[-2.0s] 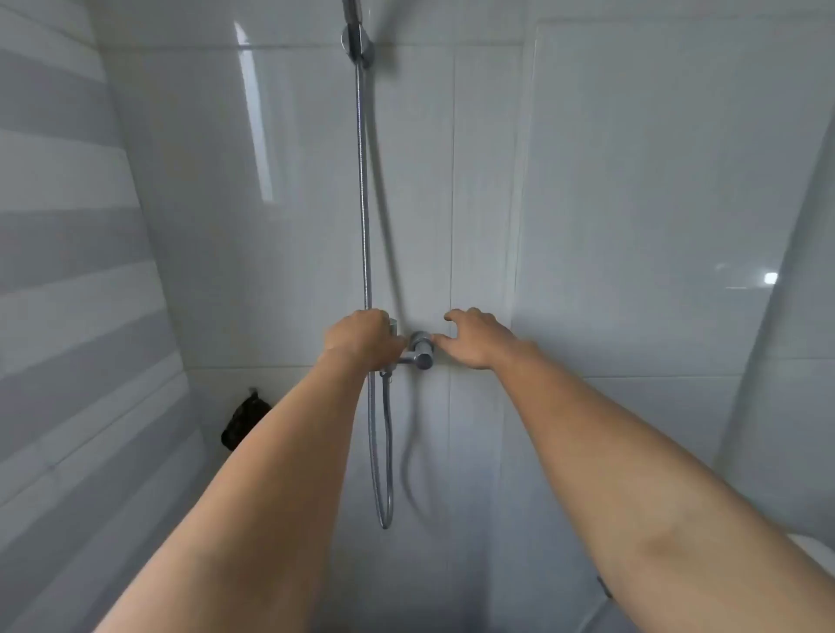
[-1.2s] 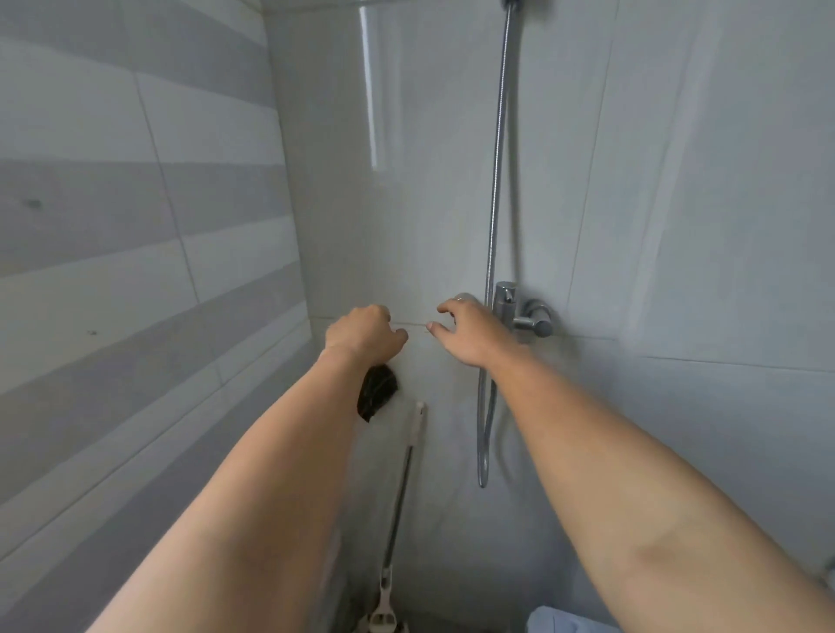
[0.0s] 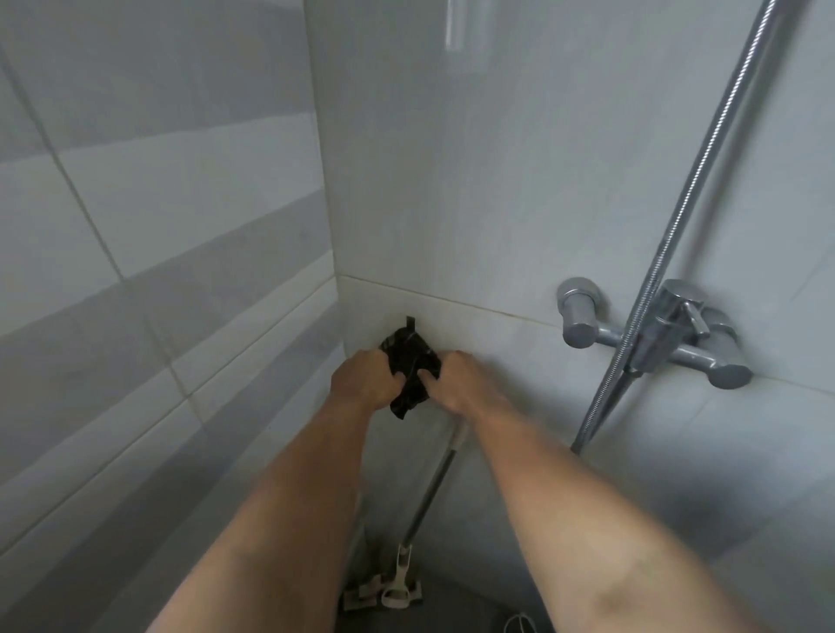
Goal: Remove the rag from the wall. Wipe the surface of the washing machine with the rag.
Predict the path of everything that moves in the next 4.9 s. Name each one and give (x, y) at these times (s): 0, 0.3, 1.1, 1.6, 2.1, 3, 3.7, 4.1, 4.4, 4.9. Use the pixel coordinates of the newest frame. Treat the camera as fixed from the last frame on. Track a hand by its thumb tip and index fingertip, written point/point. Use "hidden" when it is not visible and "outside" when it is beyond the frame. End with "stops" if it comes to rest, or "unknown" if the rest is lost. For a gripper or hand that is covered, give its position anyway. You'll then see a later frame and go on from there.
dark plaid rag: (410, 365) (407, 360) (452, 513) outside outside outside outside outside outside outside
left hand: (399, 373)/(386, 386) (393, 357)/(389, 358) (453, 446)/(433, 458) (638, 606)/(636, 616) outside outside outside stops
right hand: (422, 372)/(435, 380) (421, 368)/(427, 365) (487, 459)/(487, 460) outside outside outside outside outside outside outside

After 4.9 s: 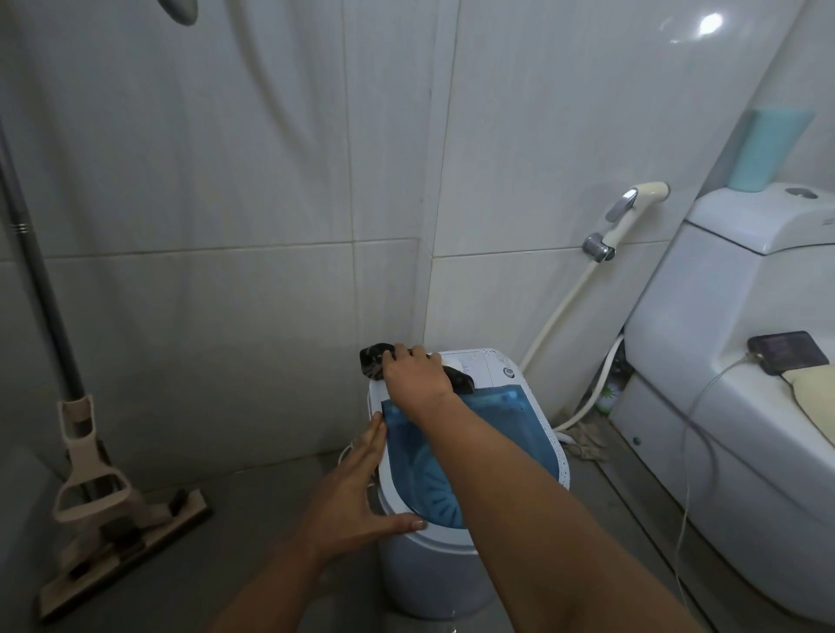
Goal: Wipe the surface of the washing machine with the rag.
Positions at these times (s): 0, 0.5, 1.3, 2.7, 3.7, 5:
dark plaid rag: (391, 362) (440, 347) (475, 365) (536, 400) (504, 519) (418, 452)
left hand: (425, 521)/(383, 411) (424, 523)/(384, 413) (425, 526)/(392, 415) (423, 523)/(386, 415) (416, 541)/(378, 426) (411, 539)/(396, 452)
right hand: (405, 379)/(397, 355) (423, 353)/(414, 345) (492, 389)/(482, 370) (548, 417)/(545, 413) (525, 555)/(523, 515) (389, 455)/(383, 432)

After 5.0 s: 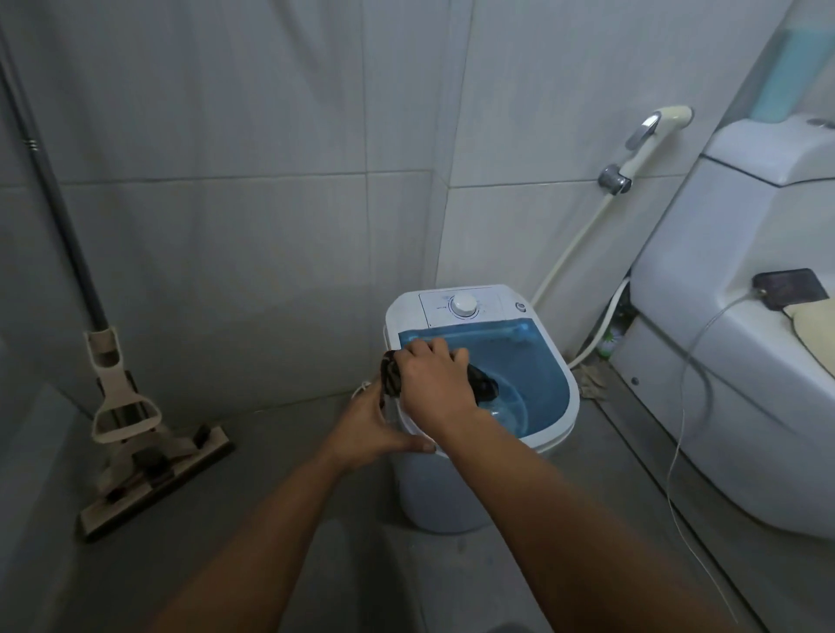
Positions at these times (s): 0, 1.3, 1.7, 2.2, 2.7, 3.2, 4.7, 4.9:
dark plaid rag: (437, 376) (439, 314) (453, 285) (495, 289) (490, 321) (419, 323) (523, 293) (540, 314)
left hand: (433, 450)/(416, 376) (443, 447)/(414, 351) (435, 447)/(410, 347) (432, 446)/(401, 351) stops
right hand: (410, 378)/(402, 358) (432, 321)/(418, 308) (439, 293)/(429, 279) (520, 301)/(509, 292) (510, 332)/(497, 320) (433, 333)/(422, 317) (537, 295)/(530, 296) (553, 314)/(541, 312)

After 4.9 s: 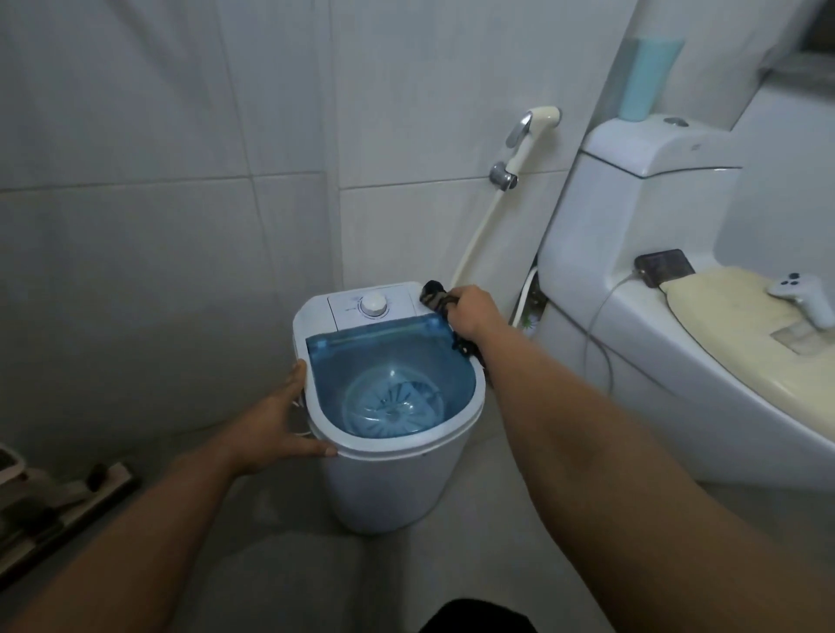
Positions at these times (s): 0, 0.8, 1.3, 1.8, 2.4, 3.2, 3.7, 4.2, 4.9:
dark plaid rag: (445, 309) (462, 390) (351, 444) (339, 398) (351, 339) (430, 332) (384, 368) (387, 363) (449, 371)
left hand: (332, 454)/(307, 359) (332, 456)/(305, 363) (329, 452)/(298, 364) (328, 461)/(319, 394) (337, 452)/(312, 365) stops
right hand: (456, 309)/(447, 307) (476, 413)/(477, 387) (372, 467)/(366, 434) (318, 394)/(316, 374) (362, 349)/(356, 328) (447, 344)/(442, 333) (380, 378)/(375, 356) (397, 373)/(384, 356) (467, 390)/(460, 370)

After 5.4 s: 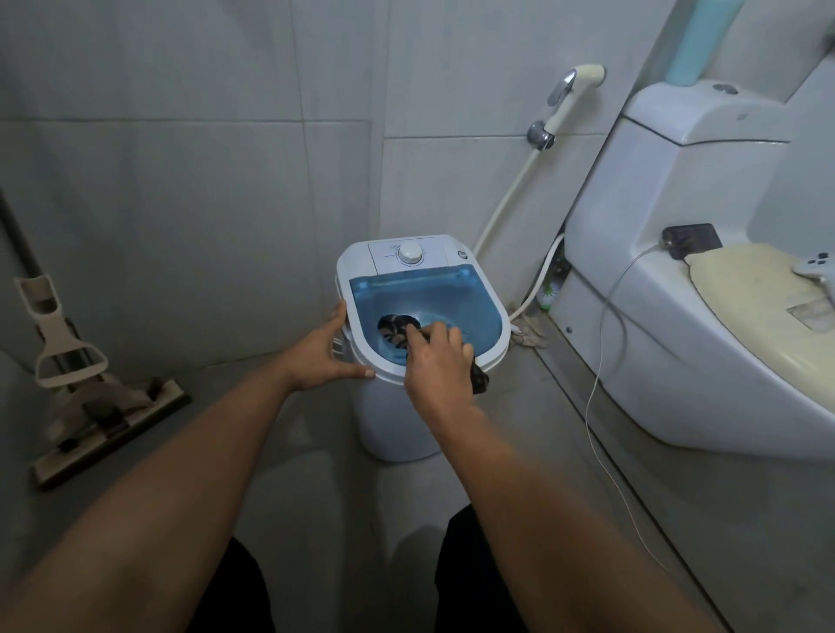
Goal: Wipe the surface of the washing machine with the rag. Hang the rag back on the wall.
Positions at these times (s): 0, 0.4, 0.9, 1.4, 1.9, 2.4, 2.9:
dark plaid rag: (408, 337) (371, 354) (476, 328) (446, 269) outside hidden hidden
left hand: (372, 374)/(345, 298) (363, 375)/(351, 301) (374, 377)/(354, 299) (348, 226)/(348, 254) outside unknown
right hand: (421, 356)/(416, 332) (378, 371)/(368, 341) (493, 350)/(489, 326) (439, 236)/(437, 229) unknown

